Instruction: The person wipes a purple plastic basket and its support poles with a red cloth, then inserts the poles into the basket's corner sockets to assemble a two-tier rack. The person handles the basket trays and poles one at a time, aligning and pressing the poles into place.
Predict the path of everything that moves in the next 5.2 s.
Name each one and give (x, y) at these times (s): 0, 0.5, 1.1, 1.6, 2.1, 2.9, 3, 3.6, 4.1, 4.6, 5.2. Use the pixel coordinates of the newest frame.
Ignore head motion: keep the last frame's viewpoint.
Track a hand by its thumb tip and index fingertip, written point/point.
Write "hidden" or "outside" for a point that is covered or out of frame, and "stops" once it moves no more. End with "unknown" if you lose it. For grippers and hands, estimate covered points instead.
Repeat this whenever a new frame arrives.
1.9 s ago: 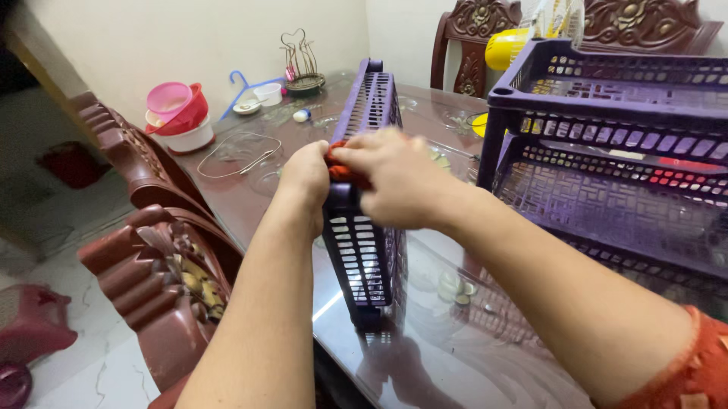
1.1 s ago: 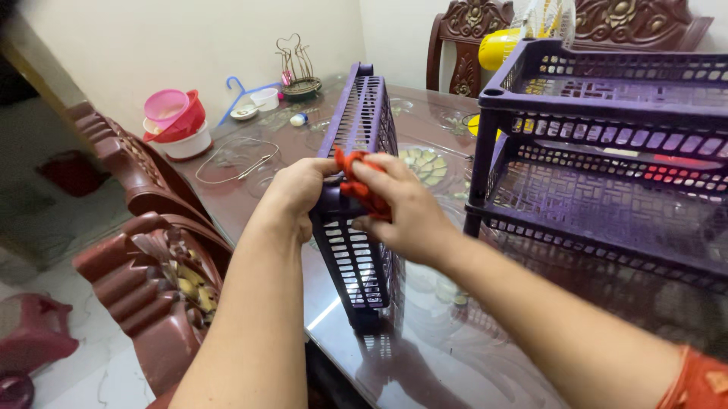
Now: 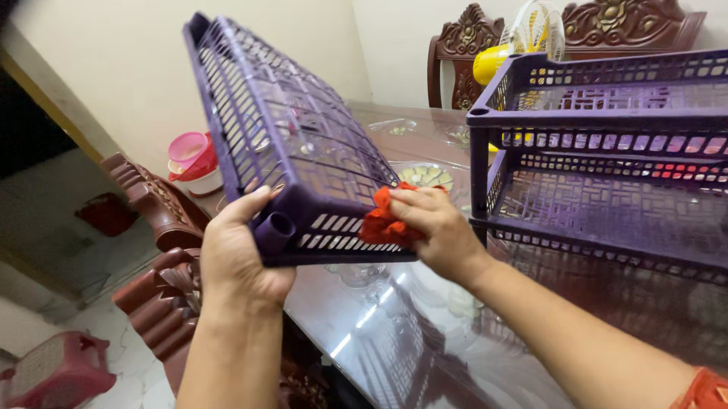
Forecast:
purple plastic basket tray: (298, 145) (301, 172) (288, 190) (278, 205) (296, 206) (397, 183) (401, 178) (381, 236) (388, 243) (374, 229) (361, 221)
red cloth: (387, 219) (292, 242) (319, 226) (374, 273) (327, 313) (556, 320) (567, 325) (577, 327) (564, 336) (566, 334) (561, 330)
left hand: (263, 188)/(265, 180) (242, 241)/(268, 221) (231, 261)/(253, 239) (233, 267)/(239, 244) (241, 262)/(256, 245) (387, 275)/(368, 259) (390, 271)/(372, 257) (406, 277)/(395, 264) (433, 308)/(415, 283) (431, 250)/(404, 242) (397, 269)/(383, 268)
right hand: (407, 230)/(386, 205) (332, 264)/(288, 238) (366, 251)/(335, 218) (394, 288)/(371, 277) (338, 328)/(324, 313) (589, 349)/(567, 297) (604, 357)/(578, 304) (621, 350)/(588, 309) (604, 353)/(572, 313) (602, 346)/(574, 310) (598, 347)/(568, 310)

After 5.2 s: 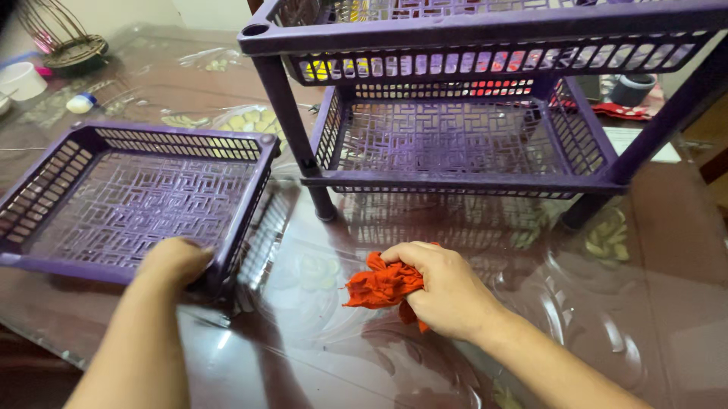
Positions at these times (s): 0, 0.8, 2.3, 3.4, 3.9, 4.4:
purple plastic basket tray: (139, 204) (129, 212) (149, 225) (126, 239) (234, 233) (234, 233)
red cloth: (383, 285) (382, 280) (391, 280) (410, 289) (432, 290) (459, 288)
left hand: (216, 253)/(200, 255) (176, 257)/(171, 238) (220, 279)/(227, 250) (264, 250)/(234, 227) (328, 271)/(304, 235) (400, 270)/(381, 223)
right hand: (417, 292)/(388, 260) (418, 287)/(386, 257) (424, 290)/(393, 259) (444, 299)/(410, 265) (468, 301)/(432, 266) (494, 302)/(464, 264)

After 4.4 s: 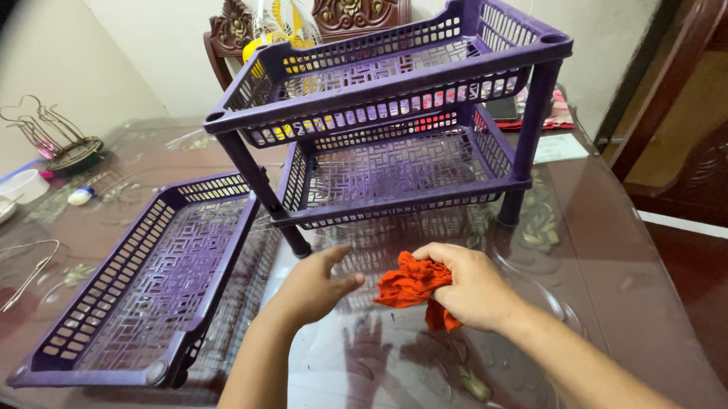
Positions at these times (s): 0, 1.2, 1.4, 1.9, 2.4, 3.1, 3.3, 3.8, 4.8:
red cloth: (413, 284) (514, 254) (515, 249) (506, 238) (516, 242) (518, 257) (517, 256) (527, 205) (506, 154)
purple two-tier rack: (389, 131) (389, 131) (398, 115) (397, 121) (372, 142) (391, 148) (382, 147) (362, 167) (358, 151)
left hand: (363, 278)/(346, 242) (423, 112)/(440, 51) (425, 128)/(432, 60) (454, 121)/(426, 76) (360, 98)/(357, 110) (577, 139)/(520, 118) (520, 139)/(509, 124) (324, 207)/(342, 157) (521, 41)/(513, 18)
right hand: (443, 291)/(414, 263) (543, 265)/(518, 231) (545, 259)/(521, 225) (541, 247)/(512, 212) (549, 244)/(528, 229) (547, 254)/(520, 237) (545, 254)/(524, 242) (548, 217)/(532, 188) (497, 144)/(488, 116)

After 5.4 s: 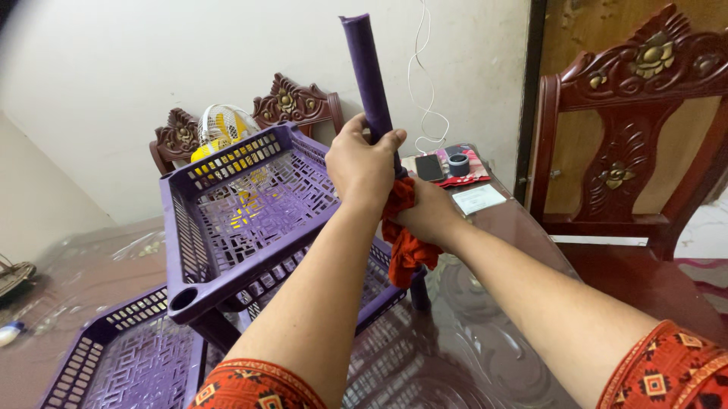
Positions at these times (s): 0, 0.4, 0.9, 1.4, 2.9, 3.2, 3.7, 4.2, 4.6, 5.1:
red cloth: (407, 236) (396, 234) (392, 225) (384, 378) (270, 302) (303, 331) (266, 300) (280, 326) (333, 340) (261, 331)
purple two-tier rack: (284, 239) (303, 249) (288, 238) (305, 215) stops
purple support pole: (371, 91) (292, 68) (115, 222) (224, 227) (127, 331) (84, 352) (97, 326) (134, 319) (141, 322) (166, 336)
left hand: (400, 134)/(374, 119) (322, 71)/(303, 81) (143, 200)/(167, 204) (243, 208)/(262, 210) (237, 288)/(231, 281) (201, 311)/(203, 284) (184, 292)/(186, 278) (228, 291)/(232, 284) (217, 291)/(223, 282) (205, 300)/(225, 293)
right hand: (387, 215)/(390, 198) (397, 215)/(396, 194) (384, 211)/(392, 186) (394, 371)/(344, 347) (271, 273)/(270, 272) (258, 286)/(233, 288) (265, 238)/(260, 247) (268, 297)/(283, 295) (313, 289)/(301, 315) (245, 309)/(243, 296)

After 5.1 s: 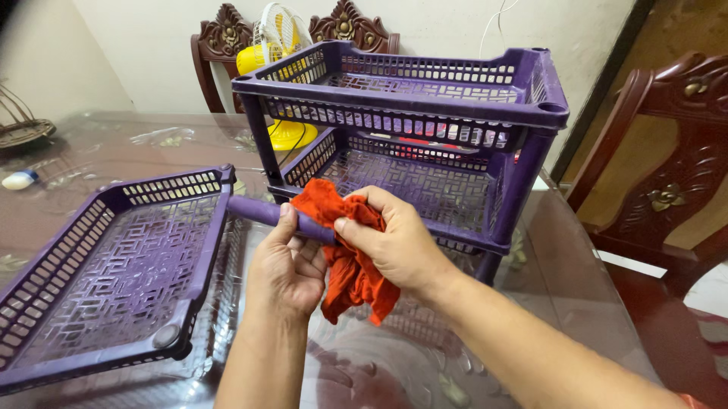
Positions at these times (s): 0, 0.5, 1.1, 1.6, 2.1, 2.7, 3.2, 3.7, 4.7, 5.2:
red cloth: (347, 250) (357, 223) (360, 301) (382, 270) (348, 272) (354, 237) (349, 319) (366, 219) (370, 177) (288, 182)
purple support pole: (290, 220) (275, 222) (267, 199) (262, 213) (262, 218) (286, 187) (282, 181) (274, 185) (348, 184) (314, 172)
left hand: (283, 205)/(299, 206) (275, 202)/(292, 203) (278, 194)/(284, 193) (269, 204)/(277, 205) (269, 203)/(278, 209) (295, 189)/(306, 196) (296, 191)/(310, 197) (282, 195)/(296, 200) (321, 207)/(350, 226) (280, 200)/(320, 216)
right hand: (338, 223)/(334, 210) (348, 227)/(356, 208) (324, 251)/(323, 244) (382, 210)/(370, 213) (352, 278)/(331, 239) (363, 255)/(355, 240) (325, 267)/(311, 226) (346, 225)/(358, 188) (336, 84)/(333, 74) (303, 214)/(284, 189)

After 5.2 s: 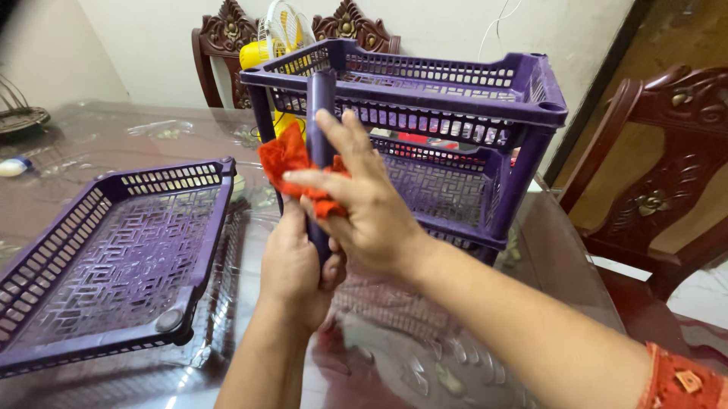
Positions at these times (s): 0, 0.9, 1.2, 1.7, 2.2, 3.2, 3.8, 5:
red cloth: (298, 173) (338, 239) (390, 211) (364, 284) (436, 268) (366, 218) (336, 293) (363, 225)
purple support pole: (321, 165) (349, 179) (370, 195) (367, 185) (403, 241) (262, 193) (240, 195) (341, 216)
left hand: (288, 191)/(326, 207) (286, 192)/(344, 217) (306, 188)/(371, 208) (309, 179)/(366, 206) (401, 245)/(415, 249) (312, 225)/(295, 224) (298, 213)/(292, 210) (320, 227)/(343, 241)
right hand: (311, 204)/(294, 180) (341, 232)/(328, 225) (386, 124)/(376, 132) (357, 224)/(347, 214) (394, 178)/(427, 189) (444, 121)/(437, 124) (320, 276)/(307, 225) (337, 159)/(343, 140)

